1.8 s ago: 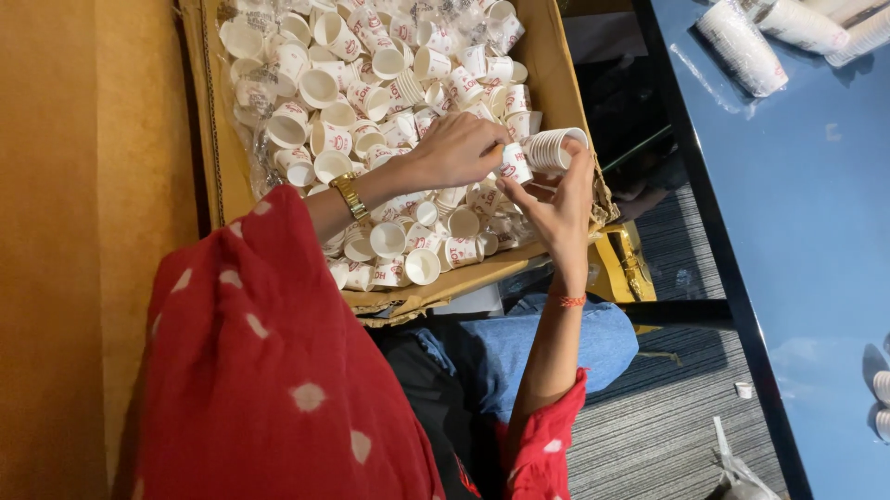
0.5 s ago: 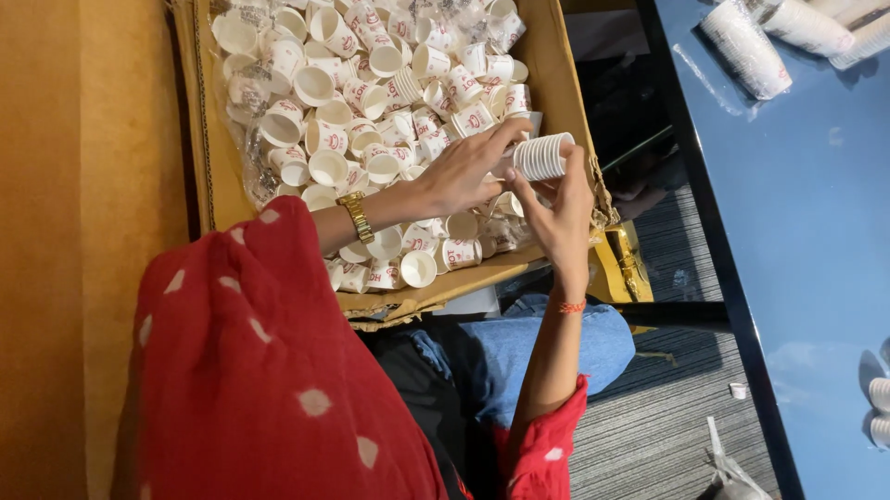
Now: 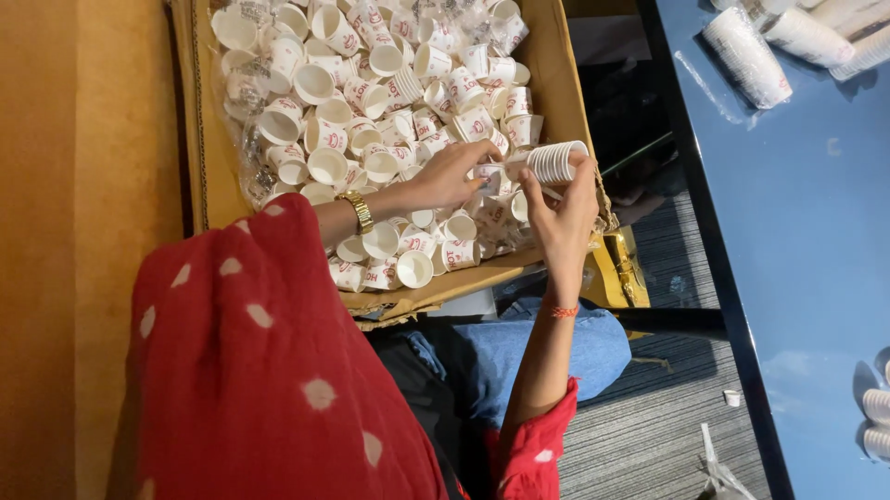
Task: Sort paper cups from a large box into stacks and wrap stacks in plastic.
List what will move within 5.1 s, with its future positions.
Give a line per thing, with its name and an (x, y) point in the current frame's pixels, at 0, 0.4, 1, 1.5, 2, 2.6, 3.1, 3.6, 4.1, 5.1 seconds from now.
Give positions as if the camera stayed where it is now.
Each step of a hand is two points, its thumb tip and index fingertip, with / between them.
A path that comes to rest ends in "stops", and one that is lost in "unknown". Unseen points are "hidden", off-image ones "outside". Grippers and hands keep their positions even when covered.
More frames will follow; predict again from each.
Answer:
tall stack of paper cups: (551, 164) (551, 162) (532, 165) (578, 158) (566, 162) (565, 163) (564, 162) (550, 161) (539, 161) (542, 143)
left hand: (483, 181)/(498, 159) (486, 187)/(503, 143) (481, 182)/(533, 133) (472, 214)/(502, 200) (483, 185)/(488, 176) (467, 186)/(478, 181) (494, 195)/(479, 182) (482, 194)/(489, 148) (480, 191)/(489, 153) (476, 183)/(482, 122)
right hand: (524, 171)/(556, 156) (528, 165)/(562, 154) (505, 180)/(533, 159) (554, 154)/(590, 156) (545, 160)/(579, 159) (541, 161)/(575, 160) (541, 161)/(576, 160) (533, 172)/(575, 155) (537, 179)/(570, 163) (542, 173)/(579, 151)

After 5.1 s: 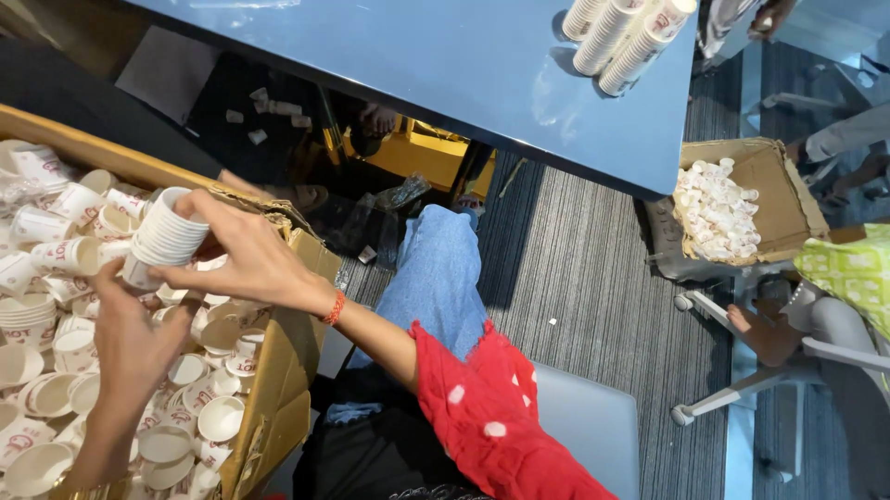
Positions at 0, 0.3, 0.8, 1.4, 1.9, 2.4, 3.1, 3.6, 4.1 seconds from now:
tall stack of paper cups: (165, 235) (167, 233) (164, 236) (169, 239) (175, 234) (181, 231) (173, 234) (180, 239) (176, 250)
left hand: (188, 305)/(124, 264) (214, 343)/(197, 342) (201, 332)/(191, 327) (163, 295)/(150, 297) (159, 296)/(133, 288) (142, 290)/(131, 297) (168, 290)/(159, 258) (190, 293)/(163, 272) (190, 296)/(152, 269)
right hand: (157, 283)/(176, 220) (158, 274)/(177, 206) (155, 276)/(177, 216) (157, 278)/(179, 217) (164, 273)/(187, 215) (174, 270)/(194, 215) (179, 274)/(189, 219) (183, 277)/(195, 224) (179, 292)/(185, 234)

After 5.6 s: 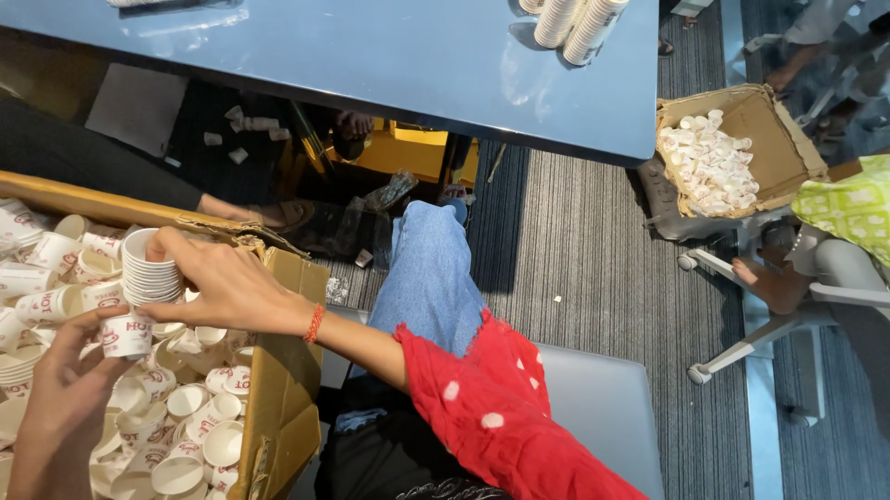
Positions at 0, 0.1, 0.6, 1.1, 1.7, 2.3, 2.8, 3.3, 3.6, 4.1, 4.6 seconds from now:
tall stack of paper cups: (150, 269) (151, 269) (144, 261) (139, 277) (136, 267) (147, 264) (147, 265) (130, 274) (149, 282) (149, 266) (155, 268)
white paper cup with red print: (127, 335) (133, 335) (137, 345) (144, 312) hidden hidden hidden hidden hidden hidden hidden
left hand: (124, 359)/(116, 314) (121, 378)/(119, 314) (128, 359)/(129, 320) (144, 312)/(144, 296) (220, 341)/(183, 316) (166, 340)/(169, 336) (174, 316)/(142, 329) (147, 334)/(104, 308) (164, 323)/(112, 288) (210, 322)/(183, 301) (204, 327)/(187, 311)
right hand: (141, 310)/(155, 252) (140, 311)/(159, 253) (128, 306)/(154, 239) (130, 321)/(144, 258) (126, 298)/(149, 251) (138, 297)/(157, 246) (142, 298)/(162, 248) (117, 310)/(140, 261) (142, 323)/(144, 270) (137, 299)/(154, 243) (148, 300)/(162, 244)

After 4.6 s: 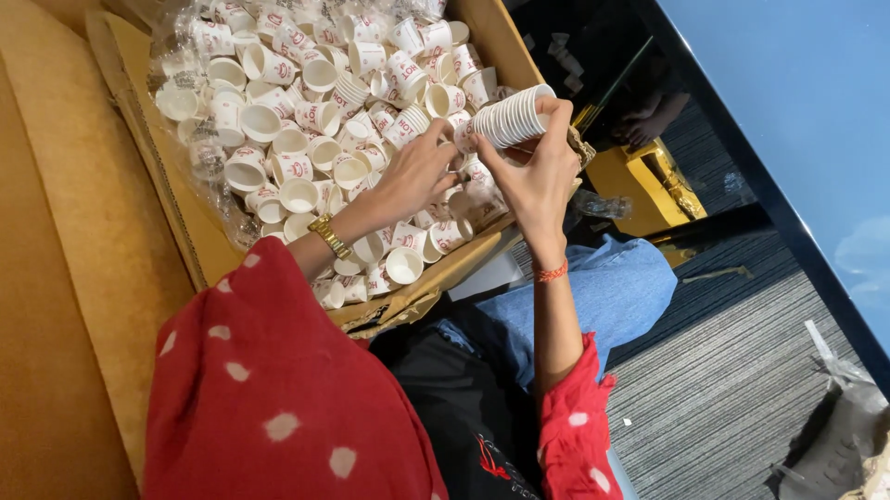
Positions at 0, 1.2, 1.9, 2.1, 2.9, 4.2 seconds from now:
tall stack of paper cups: (509, 119) (503, 117) (481, 116) (500, 122) outside outside
left hand: (451, 178)/(454, 158) (403, 179)/(386, 174) (463, 167)/(473, 100) (480, 171)/(478, 87) (453, 169)/(459, 115) (436, 111)/(418, 102)
right hand: (480, 135)/(532, 108) (477, 133)/(556, 97) (458, 151)/(537, 84) (469, 153)/(575, 83) outside/(876, 187) (459, 149)/(477, 110)

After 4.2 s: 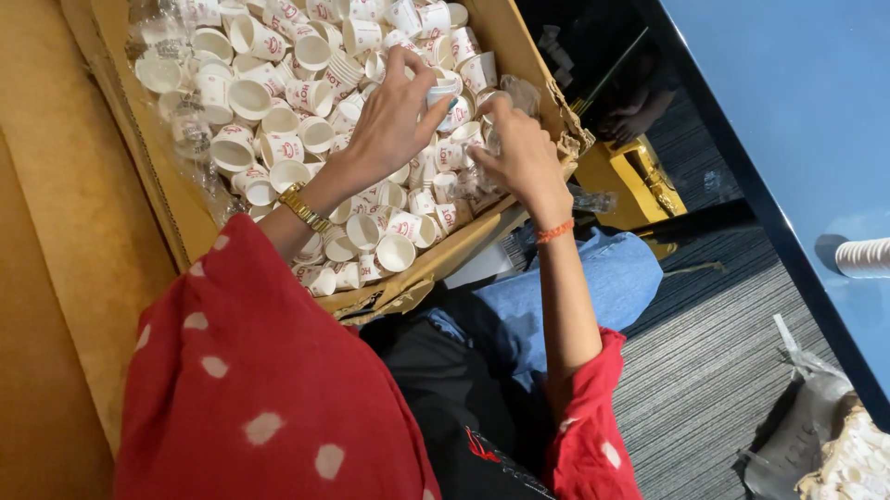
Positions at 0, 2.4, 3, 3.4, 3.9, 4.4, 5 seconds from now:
small stack of paper cups: hidden hidden hidden (472, 125) (481, 122) (518, 114) (515, 100)
short bunch of nested paper cups: hidden hidden hidden hidden hidden (463, 101) (469, 132)
right hand: (469, 143)/(489, 104) (472, 132)/(470, 120) (436, 147)/(441, 134) (457, 143)/(470, 143) (468, 137)/(486, 133) (503, 129)/(510, 123) (507, 114)/(515, 103)

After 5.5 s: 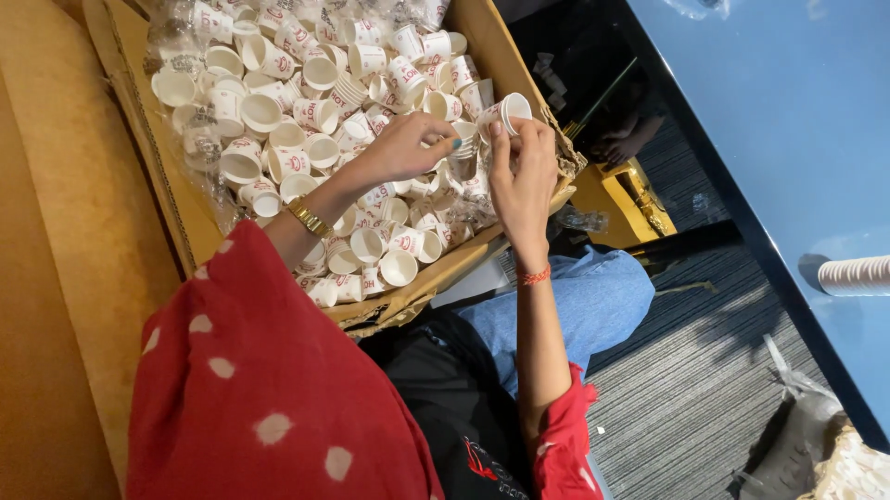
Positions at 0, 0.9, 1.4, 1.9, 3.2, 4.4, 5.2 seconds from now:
tall stack of paper cups: (857, 275) (857, 275) (857, 275) (857, 275) outside (838, 266) (838, 266)
small stack of paper cups: (506, 117) (504, 112) (464, 150) (479, 135) outside hidden hidden
white paper cup with red print: hidden hidden hidden hidden hidden (458, 134) (479, 121)
left hand: (452, 147)/(454, 140) (454, 156)/(445, 125) (444, 164)/(461, 136) (458, 164)/(477, 95) (406, 179)/(444, 156) (457, 147)/(461, 116) (443, 114)/(446, 130)
right hand: (497, 127)/(503, 122) (500, 123)/(506, 121) (454, 154)/(466, 153) (472, 138)/(489, 148) (882, 260)/outside (446, 163)/(462, 105) (461, 129)/(489, 104)

